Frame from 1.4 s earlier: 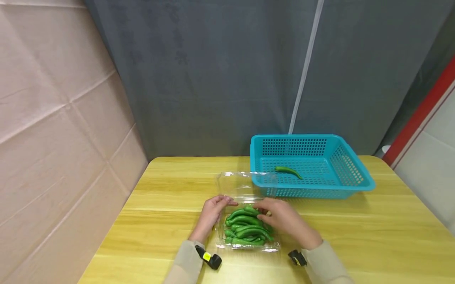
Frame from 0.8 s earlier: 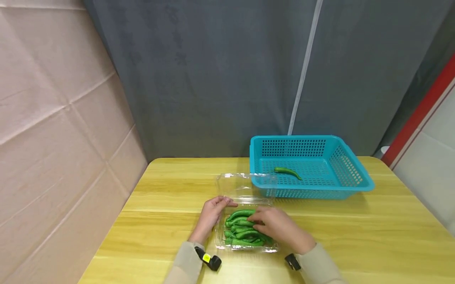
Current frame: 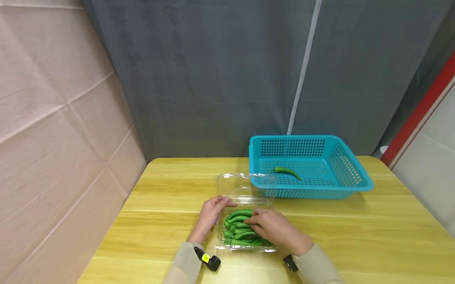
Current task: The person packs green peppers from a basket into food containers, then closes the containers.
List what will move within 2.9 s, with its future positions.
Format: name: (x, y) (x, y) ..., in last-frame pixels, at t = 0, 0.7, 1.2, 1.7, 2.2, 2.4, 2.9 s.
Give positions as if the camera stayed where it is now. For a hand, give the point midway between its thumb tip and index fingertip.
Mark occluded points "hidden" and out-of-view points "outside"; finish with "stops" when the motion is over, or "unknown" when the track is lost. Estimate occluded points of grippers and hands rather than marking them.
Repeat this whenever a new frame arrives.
right hand: (248, 228) (249, 226) (251, 218) (259, 210) (272, 195) (277, 186) (278, 160)

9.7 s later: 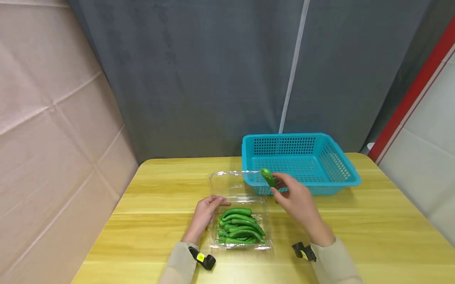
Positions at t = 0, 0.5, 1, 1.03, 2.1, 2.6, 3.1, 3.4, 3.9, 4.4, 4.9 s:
green pepper: (271, 180) (250, 201) (241, 219) (240, 219) (242, 214) (245, 214) (245, 214) (245, 214) (245, 214) (245, 214) hidden
left hand: (223, 200) (222, 200) (222, 200) (222, 200) (223, 200) (223, 200) (223, 200) (222, 199) (218, 195) (203, 204) (215, 225)
right hand: (272, 184) (252, 206) (243, 221) (243, 221) (247, 210) (262, 183) (263, 184) (263, 189) (264, 193) (268, 210) (268, 226)

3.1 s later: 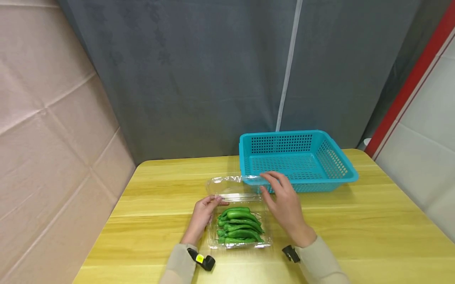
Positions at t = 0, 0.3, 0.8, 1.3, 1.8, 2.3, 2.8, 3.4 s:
clear plastic clamshell container: (240, 221) (240, 221) (238, 220) (241, 220) (243, 218) (239, 214) stops
left hand: (221, 200) (220, 199) (216, 195) (201, 204) (213, 225) (212, 233) (210, 234) (210, 219)
right hand: (261, 183) (261, 188) (262, 192) (266, 209) (267, 225) (269, 221) (271, 213) (269, 215)

